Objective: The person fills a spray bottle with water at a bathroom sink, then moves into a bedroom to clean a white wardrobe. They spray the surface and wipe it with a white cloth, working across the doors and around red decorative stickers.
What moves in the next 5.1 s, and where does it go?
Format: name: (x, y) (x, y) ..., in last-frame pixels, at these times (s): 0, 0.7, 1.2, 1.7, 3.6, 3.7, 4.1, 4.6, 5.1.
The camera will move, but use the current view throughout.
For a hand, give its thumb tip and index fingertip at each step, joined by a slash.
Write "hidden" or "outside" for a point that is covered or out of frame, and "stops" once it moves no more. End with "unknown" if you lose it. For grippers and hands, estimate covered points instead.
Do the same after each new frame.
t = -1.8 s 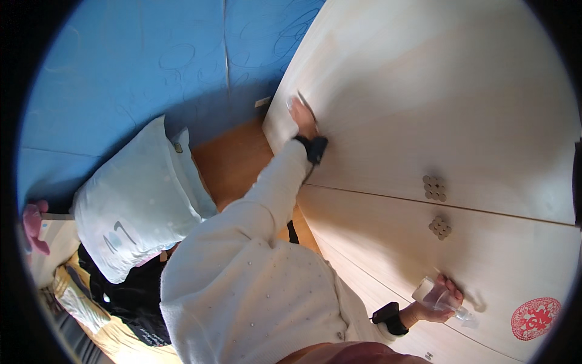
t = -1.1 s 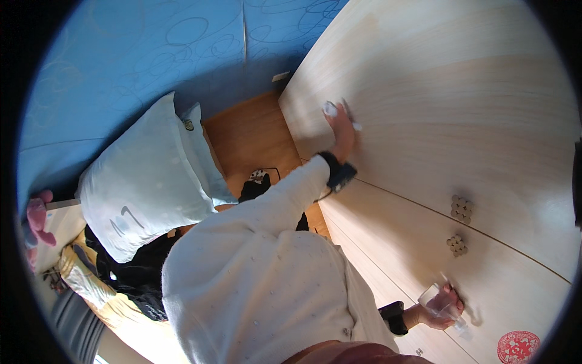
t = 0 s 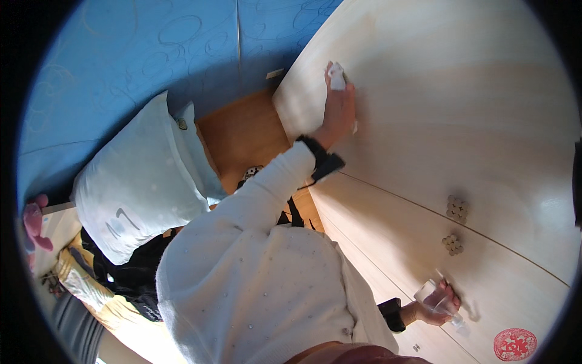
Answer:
white cloth: (339, 81) (340, 87) (340, 88) (353, 52) (337, 88) (325, 94) (371, 219) (363, 126) (381, 241)
clear spray bottle: (439, 302) (440, 301) (440, 300) (440, 303) (438, 297) (438, 297) (435, 298) (418, 331) (406, 339)
left hand: (351, 94)/(346, 80) (355, 92)/(341, 95) (355, 92)/(345, 76) (360, 70)/(347, 46) (351, 96)/(342, 85) (337, 105)/(331, 96) (378, 226)/(372, 212) (387, 153)/(375, 126) (380, 256)/(389, 248)
right hand: (448, 317)/(457, 295) (446, 316)/(457, 294) (448, 315)/(458, 293) (447, 316)/(456, 295) (444, 312)/(454, 285) (444, 312)/(454, 285) (443, 315)/(452, 287) (424, 344)/(432, 322) (410, 350)/(419, 331)

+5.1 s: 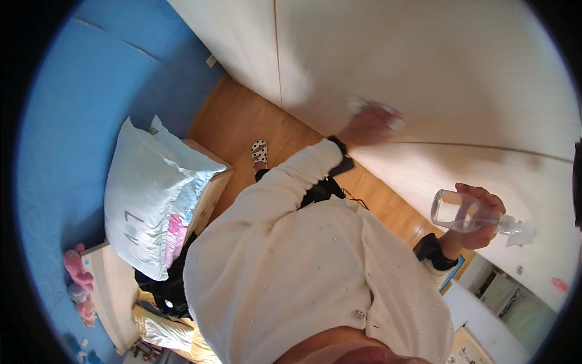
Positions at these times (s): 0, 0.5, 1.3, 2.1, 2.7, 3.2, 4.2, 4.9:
white cloth: (375, 113) (379, 25) (332, 27) (438, 142) hidden hidden (557, 238) hidden
clear spray bottle: (476, 216) (473, 243) (455, 257) (462, 224) (452, 246) (445, 271) (458, 278) (457, 279)
left hand: (387, 131)/(390, 115) (404, 59)/(384, 18) (337, 39)/(338, 20) (426, 146)/(445, 145) unknown
right hand: (493, 233)/(490, 193) (482, 262)/(486, 223) (462, 262)/(464, 244) (469, 226)/(469, 212) (464, 252)/(458, 232) (451, 276)/(452, 262) (464, 285)/(465, 269) (461, 284)/(462, 273)

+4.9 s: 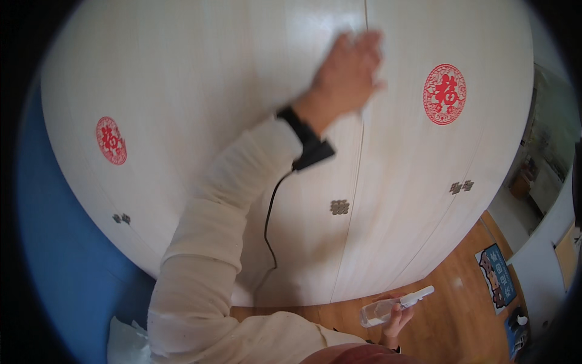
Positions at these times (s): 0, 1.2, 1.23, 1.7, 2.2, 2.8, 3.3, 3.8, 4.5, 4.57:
white cloth: (371, 62) (352, 95) (342, 113) (288, 122) (237, 134) (254, 167) outside outside (93, 72) (97, 65)
clear spray bottle: (389, 308) (367, 298) (366, 299) (380, 309) (359, 315) (348, 315) (388, 311) (395, 300) (379, 307) (383, 307)
left hand: (369, 83)/(362, 58) (345, 118)/(340, 93) (334, 137)/(330, 113) (217, 1)/outside (243, 141)/(234, 123) (254, 171)/(243, 150) outside outside (88, 73)/(83, 78) (90, 63)/(85, 71)
right hand: (396, 306)/(397, 296) (374, 295)/(374, 281) (372, 297)/(372, 283) (388, 307)/(389, 294) (366, 314)/(369, 301) (354, 314)/(357, 300) (395, 310)/(394, 301) (388, 304)/(388, 295) (372, 310)/(384, 300) (377, 307)/(387, 299)

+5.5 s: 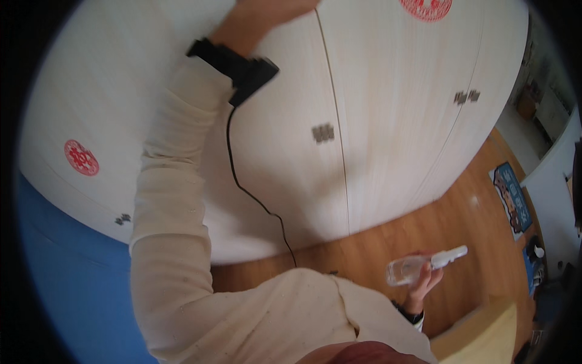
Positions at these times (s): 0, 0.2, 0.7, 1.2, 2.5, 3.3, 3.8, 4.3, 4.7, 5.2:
white cloth: (244, 56) (338, 72) (330, 132) (197, 179) (240, 242) (261, 237) (262, 241) (275, 234) (253, 225) (249, 234)
clear spray bottle: (419, 267) (417, 274) (408, 274) (378, 268) (325, 226) (310, 240) (321, 245) (320, 239) (315, 265) (328, 254)
left hand: outside (334, 79)/(334, 55) (321, 141)/(325, 120) (210, 175)/(185, 169) (227, 246)/(236, 225) (238, 239)/(247, 225) (249, 228)/(266, 218) (266, 244)/(269, 228) (246, 225)/(242, 219) (225, 231)/(235, 220)
right hand: (426, 265)/(424, 252) (419, 275)/(423, 258) (407, 274)/(411, 257) (375, 269)/(382, 249) (321, 227)/(318, 215) (302, 231)/(294, 226) (315, 239)/(303, 232) (316, 237)/(301, 227) (315, 270)/(300, 259) (325, 254)/(312, 245)

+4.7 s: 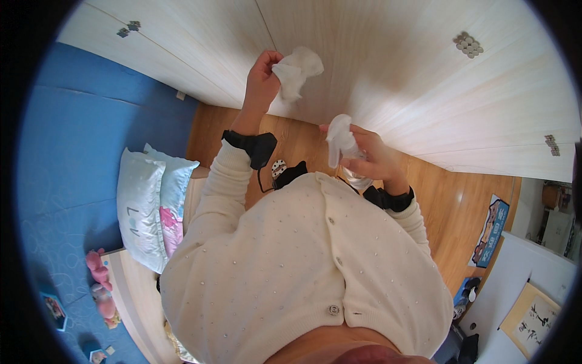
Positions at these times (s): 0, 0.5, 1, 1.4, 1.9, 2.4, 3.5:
white cloth: (296, 71) (284, 80) (236, 59) (244, 23) (218, 66) (305, 70) (229, 46)
clear spray bottle: (350, 155) (374, 152) (390, 151) (420, 111) (448, 26) (475, 38) outside
left hand: (289, 67)/(287, 59) (256, 64)/(277, 57) (225, 56)/(235, 44) (268, 21)/(237, 18) (216, 64)/(210, 70) (308, 63)/(289, 66) (234, 44)/(211, 46)
right hand: (348, 161)/(335, 138) (373, 150)/(360, 131) (394, 144)/(380, 128) (426, 108)/(414, 88) (484, 26)/outside (504, 38)/(474, 5) outside

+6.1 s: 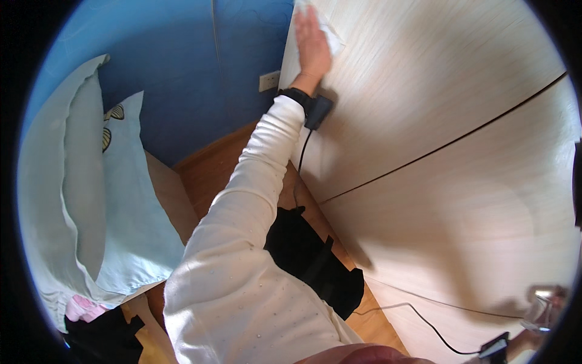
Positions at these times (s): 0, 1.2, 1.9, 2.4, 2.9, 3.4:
white cloth: (320, 29) (289, 149) (300, 159) (276, 100) (275, 139) (311, 194)
left hand: (323, 34)/(313, 11) (296, 137)/(288, 138) (298, 142)/(289, 140) (272, 95)/(272, 93) (275, 133)/(280, 136) (310, 188)/(314, 191)

